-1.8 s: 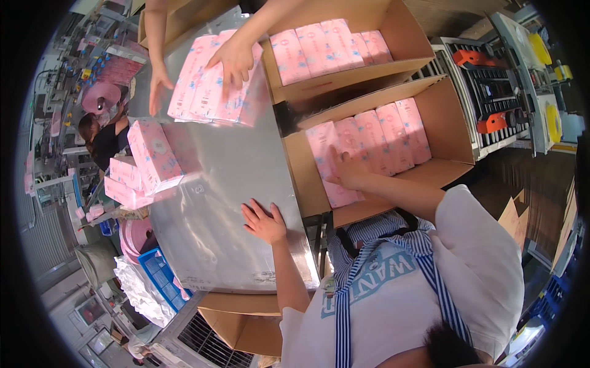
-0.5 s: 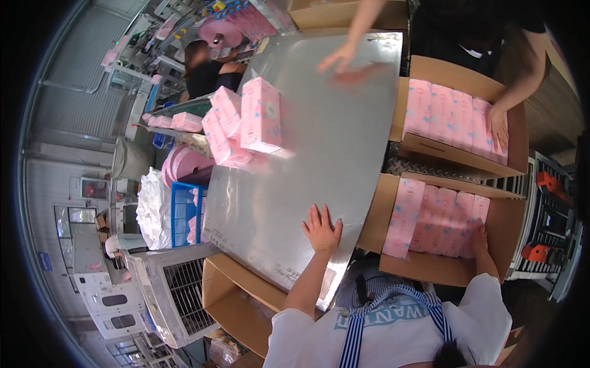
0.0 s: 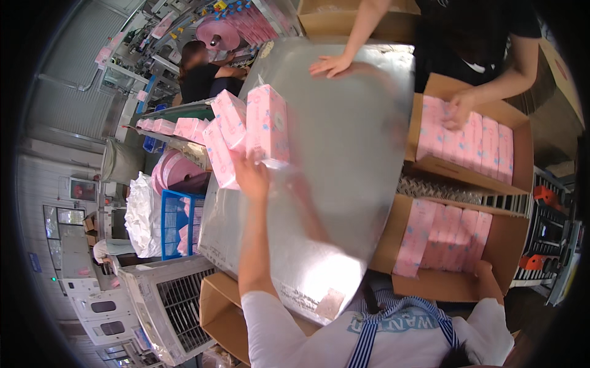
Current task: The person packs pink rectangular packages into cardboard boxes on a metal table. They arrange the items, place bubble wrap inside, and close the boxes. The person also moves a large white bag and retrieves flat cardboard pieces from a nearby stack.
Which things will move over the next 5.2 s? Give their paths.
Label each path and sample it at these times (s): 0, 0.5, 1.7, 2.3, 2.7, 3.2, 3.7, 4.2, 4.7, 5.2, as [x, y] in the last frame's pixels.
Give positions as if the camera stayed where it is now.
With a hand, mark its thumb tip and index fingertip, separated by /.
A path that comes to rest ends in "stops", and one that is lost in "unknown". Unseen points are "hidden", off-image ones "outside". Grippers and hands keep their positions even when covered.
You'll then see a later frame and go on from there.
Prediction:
brown cardboard box: [447, 247] [447, 247] [447, 247] [447, 247] [447, 247] [447, 247] [447, 247] [478, 264] [463, 269] [481, 260]
bunch of four pink tissue packages: [244, 133] [244, 141] [310, 188] [295, 219] [333, 274] [478, 260] [480, 257] [470, 254] [484, 268] [484, 268]
left hand: [260, 163]/[253, 152] [246, 170]/[235, 170] [270, 191]/[258, 175] [240, 214]/[255, 205] [259, 251]/[271, 236] [426, 241]/[436, 243] [424, 238]/[425, 225] [425, 253]/[424, 245] [401, 233]/[391, 222] [445, 262]/[443, 241]
right hand: [473, 272]/[476, 267] [349, 165]/[344, 152] [380, 196]/[388, 174] [389, 178]/[377, 171] [401, 252]/[393, 219] [523, 256]/[512, 248] [483, 253]/[485, 240] [505, 270]/[509, 267] [488, 279]/[497, 273] [474, 285]/[483, 269]

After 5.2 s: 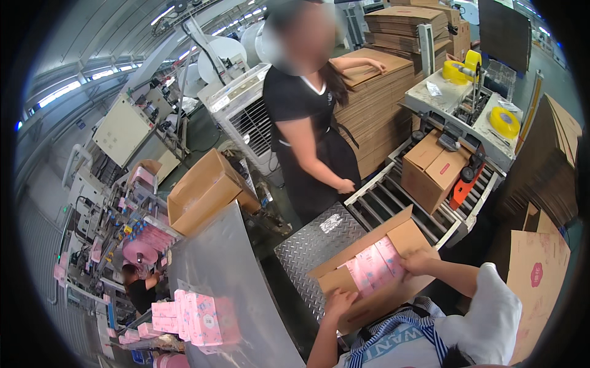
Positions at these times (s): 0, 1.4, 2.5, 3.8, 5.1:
brown cardboard box: [376, 271] [370, 270] [429, 180] hidden hidden
left hand: [359, 299]/[348, 289] [328, 296]/[327, 300] [400, 207]/[393, 211] [456, 352]/[457, 351] unknown
right hand: [406, 282]/[404, 265] [412, 232]/[418, 233] [427, 171]/[427, 161] [401, 309]/[397, 311] outside

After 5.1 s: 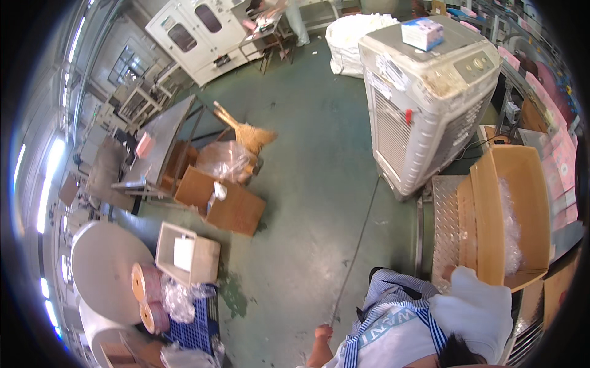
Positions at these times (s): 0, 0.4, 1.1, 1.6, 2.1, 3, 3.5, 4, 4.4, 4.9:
left hand: [330, 325]/[333, 326] [295, 235]/[297, 235] [283, 120]/[285, 123] [288, 86]/[288, 90] [293, 42]/[293, 45] [344, 9]/[345, 9] outside outside stops
right hand: [442, 275]/[444, 275] [387, 230]/[388, 231] [365, 134]/[367, 136] [329, 54]/[330, 55] [339, 52]/[341, 54] [359, 24]/[359, 25] [392, 2]/[393, 3] outside outside outside

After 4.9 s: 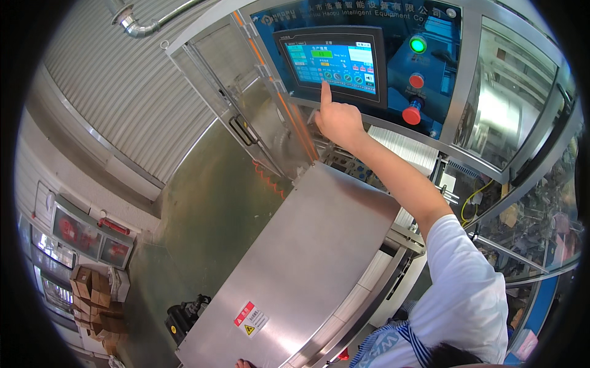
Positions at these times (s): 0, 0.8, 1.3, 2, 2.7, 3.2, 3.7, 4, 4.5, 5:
left hand: outside/[245, 365] [262, 367]/[250, 358] outside unknown
right hand: [321, 116]/[330, 85] [329, 270]/[327, 265] outside unknown

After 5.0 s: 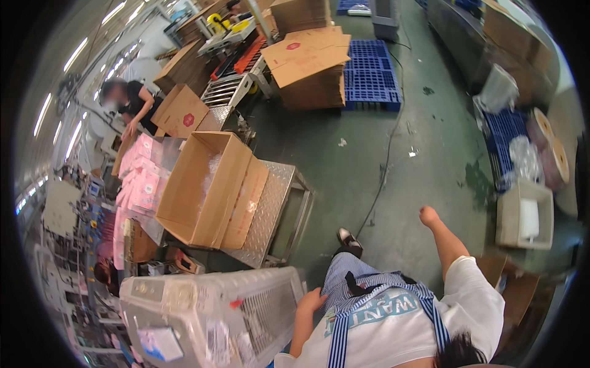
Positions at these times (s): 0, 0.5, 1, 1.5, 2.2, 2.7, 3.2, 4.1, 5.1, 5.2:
cardboard box with red logo: [306, 53] [306, 53] [291, 52] [227, 52] [180, 97] [203, 98] [193, 103] [199, 96] [198, 119] [191, 117]
left hand: [327, 297]/[322, 292] [292, 139]/[288, 137] [260, 121]/[256, 126] [201, 87]/[189, 87] [172, 105]/[169, 105] [197, 91]/[196, 96] [183, 106]/[181, 108] [171, 127]/[179, 129] [166, 140]/[171, 144] [153, 155]/[154, 160]
right hand: [417, 216]/[418, 216] [318, 120]/[317, 110] [282, 78]/[275, 75] [222, 19]/[223, 18] [181, 84]/[177, 82] [204, 72]/[206, 70] [180, 87]/[177, 86] [186, 72]/[188, 74] [187, 93]/[181, 89] [174, 110]/[168, 108]

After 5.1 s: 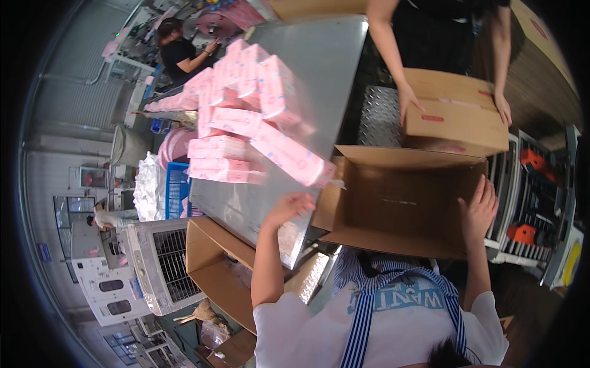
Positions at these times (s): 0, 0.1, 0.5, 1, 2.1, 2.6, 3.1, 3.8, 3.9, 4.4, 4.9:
pair of pink tissue packages: [267, 143] [267, 143] [272, 152] [290, 171] [360, 188] stops
bunch of three pink tissue packages: hidden hidden [240, 105] [240, 105] [240, 105] [239, 122] [270, 147] [373, 174] [416, 178] [417, 194] [411, 193]
left hand: [308, 193]/[309, 194] [273, 164]/[271, 163] [263, 131]/[259, 128] [273, 187]/[274, 177] [239, 143]/[231, 136] [227, 126]/[211, 121] [245, 152]/[246, 151] [328, 214]/[333, 197] [365, 201]/[373, 198] [390, 193]/[386, 189] [363, 197]/[359, 191]
right hand: [456, 202]/[475, 179] [391, 194]/[406, 163] [319, 206]/[321, 168] [294, 157]/[300, 147] [341, 165]/[336, 156] [284, 145]/[285, 135] [290, 135]/[298, 119] [404, 216]/[419, 179] [442, 217]/[454, 190] [429, 183]/[435, 174] [398, 223]/[403, 218]

